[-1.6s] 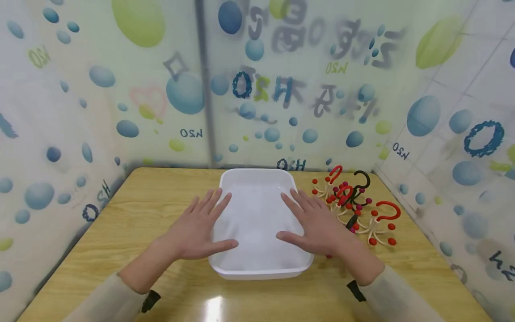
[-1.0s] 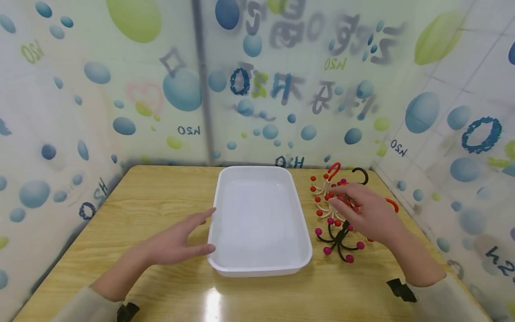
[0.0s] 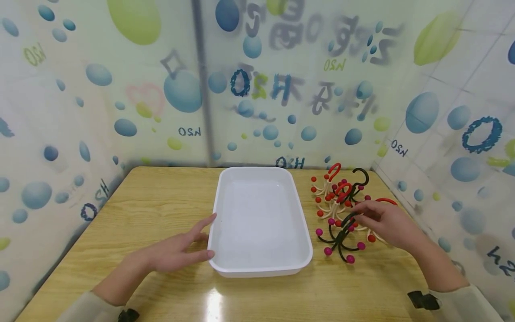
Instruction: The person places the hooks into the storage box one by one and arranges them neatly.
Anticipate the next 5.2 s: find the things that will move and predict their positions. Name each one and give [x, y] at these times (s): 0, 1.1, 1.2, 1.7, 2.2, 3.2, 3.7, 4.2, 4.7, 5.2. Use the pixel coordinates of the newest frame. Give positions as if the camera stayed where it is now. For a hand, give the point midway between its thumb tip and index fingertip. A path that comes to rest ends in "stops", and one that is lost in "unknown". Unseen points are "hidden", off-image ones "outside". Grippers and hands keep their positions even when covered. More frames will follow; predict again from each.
black multi-prong hook with pink tips: [340, 237] [336, 214] [332, 209] [293, 193] [262, 185] [241, 189] stops
right hand: [348, 218] [345, 194] [340, 189] [298, 171] [264, 165] [243, 170] [253, 166] [297, 170] [366, 179] [387, 199]

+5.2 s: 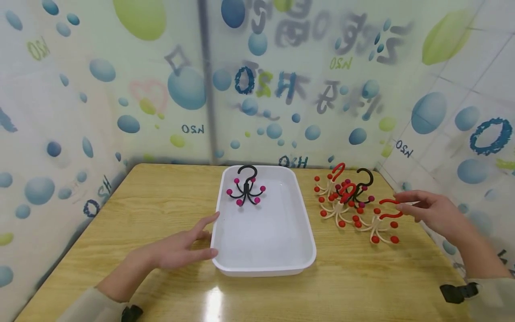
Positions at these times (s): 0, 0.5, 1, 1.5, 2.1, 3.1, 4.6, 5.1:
beige multi-prong hook with red tips: [377, 223] [377, 222] [382, 223] [387, 219] [339, 204] [277, 181] [275, 188] [275, 188]
right hand: [392, 200] [392, 208] [395, 205] [395, 198] [351, 181] [280, 161] [286, 165] [322, 163]

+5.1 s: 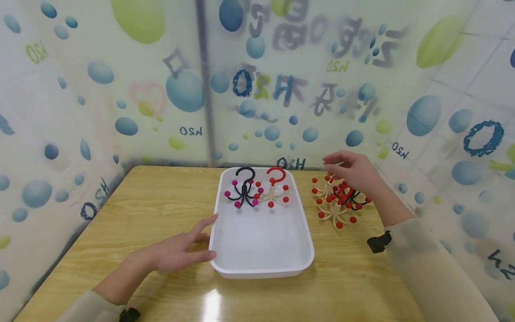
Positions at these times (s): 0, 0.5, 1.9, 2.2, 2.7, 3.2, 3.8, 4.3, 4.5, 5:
beige multi-prong hook with red tips: [336, 207] [336, 207] [337, 200] [327, 198] [291, 199] [255, 203] [246, 214] stops
right hand: [320, 165] [344, 183] [349, 182] [338, 179] [297, 176] [258, 183] [246, 195] [247, 195] stops

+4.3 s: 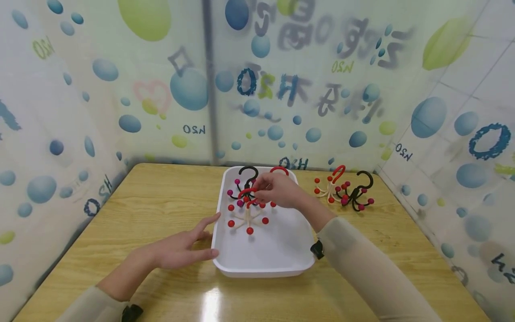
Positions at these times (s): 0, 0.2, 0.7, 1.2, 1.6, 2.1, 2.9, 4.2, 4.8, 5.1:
black multi-prong hook with pink tips: [355, 192] [355, 192] [355, 192] [355, 192] [355, 192] [355, 192] [357, 193] [359, 195] [333, 199] [313, 198]
right hand: [250, 195] [251, 194] [254, 194] [284, 193] [322, 191] [366, 183] [365, 179] [371, 179] [344, 182] [323, 180]

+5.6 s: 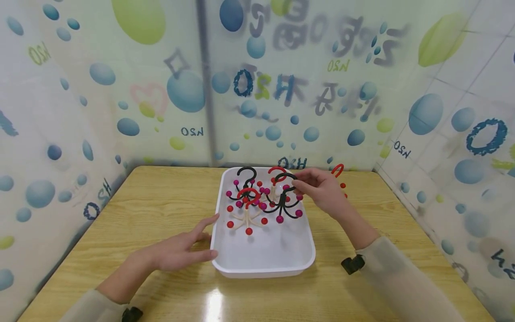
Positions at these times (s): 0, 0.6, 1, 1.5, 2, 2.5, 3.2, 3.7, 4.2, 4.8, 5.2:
black multi-prong hook with pink tips: [282, 199] [278, 207] stops
right hand: [289, 181] [281, 190] [282, 193] [285, 193] [292, 193] [316, 191] [346, 173] [339, 166] [340, 168] [342, 171] [350, 174]

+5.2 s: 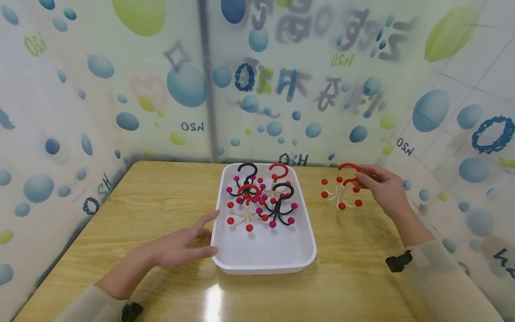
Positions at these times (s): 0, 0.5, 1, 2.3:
beige multi-prong hook with red tips: [340, 188] [335, 205] [304, 219] [269, 236]
right hand: [352, 171] [350, 183] [314, 195] [273, 217]

